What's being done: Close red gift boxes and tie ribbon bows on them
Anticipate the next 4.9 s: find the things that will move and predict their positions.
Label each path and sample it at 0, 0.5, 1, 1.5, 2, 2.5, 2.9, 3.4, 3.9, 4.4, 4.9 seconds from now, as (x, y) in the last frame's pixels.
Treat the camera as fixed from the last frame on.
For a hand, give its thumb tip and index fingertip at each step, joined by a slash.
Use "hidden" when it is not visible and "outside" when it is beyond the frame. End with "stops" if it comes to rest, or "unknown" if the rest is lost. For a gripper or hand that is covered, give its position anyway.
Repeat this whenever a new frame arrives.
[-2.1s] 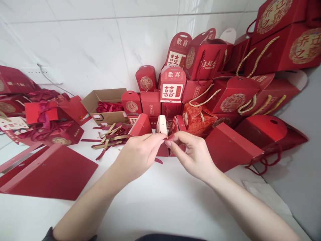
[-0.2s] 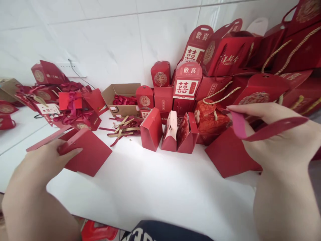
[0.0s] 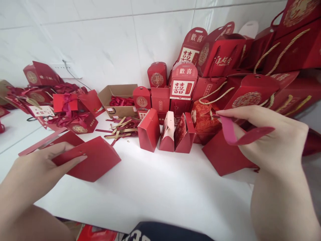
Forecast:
red gift box with window: (93, 159) (174, 163) (173, 161) (172, 162) (177, 164) (180, 170) (180, 169) (180, 169) (181, 171) (183, 169) (180, 164)
dark red ribbon strap: (243, 137) (201, 189) (185, 157) (174, 154) (179, 144) (176, 148) (176, 147) (177, 148) (177, 154) (181, 145) (184, 144)
left hand: (82, 156)/(72, 158) (176, 149)/(174, 143) (177, 152)/(179, 144) (177, 156)/(176, 157) (179, 157)/(177, 156) (175, 164)/(178, 162) (175, 163)/(175, 159) (175, 163)/(173, 158) (176, 165)/(175, 161) (179, 154)/(174, 144) (176, 153)/(176, 153)
right hand: (232, 122)/(218, 115) (191, 168)/(179, 169) (187, 153)/(183, 154) (185, 152)/(183, 153) (188, 149)/(188, 144) (185, 149)/(182, 150) (183, 155)/(183, 160) (183, 154)/(185, 161) (186, 159)/(183, 161) (187, 157)/(188, 159) (183, 153)/(186, 151)

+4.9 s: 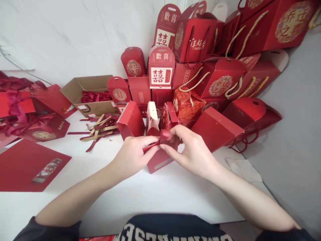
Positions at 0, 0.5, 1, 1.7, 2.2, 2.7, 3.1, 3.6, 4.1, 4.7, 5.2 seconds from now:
left hand: (159, 147)/(160, 146) (164, 147)/(164, 143) (164, 147)/(164, 146) (163, 146)/(166, 143) (162, 146)/(166, 143) (164, 146)/(165, 145) (163, 144)/(163, 147) (163, 144)/(163, 147) (164, 145)/(167, 142) (165, 146)/(167, 143) (163, 146)/(167, 145)
right hand: (166, 145)/(169, 143) (165, 138)/(169, 140) (166, 140)/(175, 136) (170, 147)/(168, 140) (171, 146)/(168, 139) (164, 143)/(170, 142) (165, 137)/(174, 142) (169, 143)/(170, 140) (173, 144)/(175, 146) (173, 146)/(176, 147) (179, 144)/(177, 149)

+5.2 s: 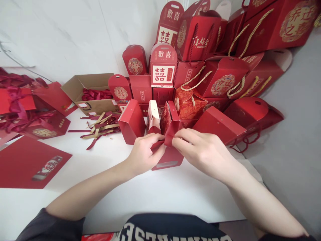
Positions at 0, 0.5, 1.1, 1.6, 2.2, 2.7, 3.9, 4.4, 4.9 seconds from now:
dark red ribbon strap: (170, 137) (169, 131) (169, 131) (168, 129) (170, 131) (170, 133) (168, 133) (166, 133) (163, 128)
left hand: (165, 144)/(168, 143) (165, 142)/(168, 139) (166, 143)/(169, 140) (165, 140)/(167, 135) (165, 143)/(167, 143) (167, 146)/(166, 145) (164, 147)/(164, 137) (167, 145)/(161, 148) (160, 139)/(158, 144)
right hand: (181, 143)/(178, 147) (178, 140)/(172, 141) (176, 141)/(172, 140) (174, 139)/(170, 138) (172, 140)/(174, 138) (173, 142)/(176, 139) (177, 141)/(173, 138) (168, 136)/(171, 138) (170, 140)/(166, 138)

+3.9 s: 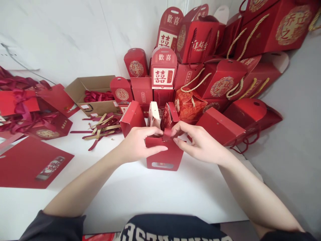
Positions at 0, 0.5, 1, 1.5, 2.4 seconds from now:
dark red ribbon strap: (169, 133) (166, 133) (164, 129) (163, 125) (163, 132)
left hand: (165, 148)/(165, 137) (167, 145)/(162, 148) (161, 139)/(159, 144) (160, 133)/(159, 138) (169, 147)/(165, 148)
right hand: (178, 141)/(174, 138) (169, 136)/(172, 138) (171, 140)/(167, 139) (168, 138)/(166, 136) (168, 136)/(161, 133)

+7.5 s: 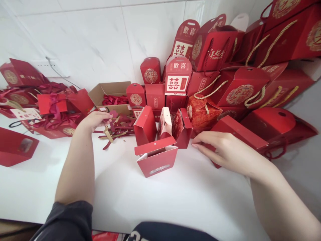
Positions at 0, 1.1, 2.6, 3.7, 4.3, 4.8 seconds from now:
red gift box with window: (157, 157) (157, 157) (157, 157) (158, 170) (175, 154) (177, 152)
dark red ribbon strap: (113, 118) (167, 123) (166, 127) (185, 129) (182, 131) (181, 129)
left hand: (115, 115)/(112, 118) (168, 140)/(160, 129) (171, 136)/(168, 138) (155, 160)/(170, 163) (168, 147)/(169, 134) (171, 145)/(175, 134)
right hand: (197, 146)/(194, 148) (187, 139)/(185, 137) (175, 143)/(178, 139) (193, 139)/(195, 137) (192, 141)/(195, 143) (192, 141)/(193, 140)

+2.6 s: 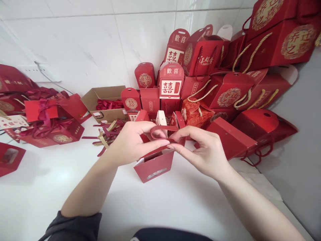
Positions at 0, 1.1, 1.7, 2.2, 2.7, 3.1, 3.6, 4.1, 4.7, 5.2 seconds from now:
red gift box with window: (154, 165) (156, 175) (172, 158) (174, 156) (171, 156) (170, 157) (168, 159) (168, 159) (169, 158) (171, 156)
dark red ribbon strap: (161, 131) (181, 133) (178, 135) (177, 133) (167, 157) (168, 145) (165, 148) (166, 146) (168, 136) (168, 133)
left hand: (167, 140)/(164, 143) (153, 165)/(168, 167) (164, 151)/(166, 138) (168, 149)/(171, 138) unknown
right hand: (172, 147)/(174, 143) (188, 142)/(191, 141) (188, 144)/(191, 146) (188, 144)/(189, 143) (181, 155)/(181, 161) (177, 147)/(177, 149) (173, 149)/(176, 150) (174, 150)/(174, 150) (175, 144)/(176, 143) (175, 142)/(176, 143)

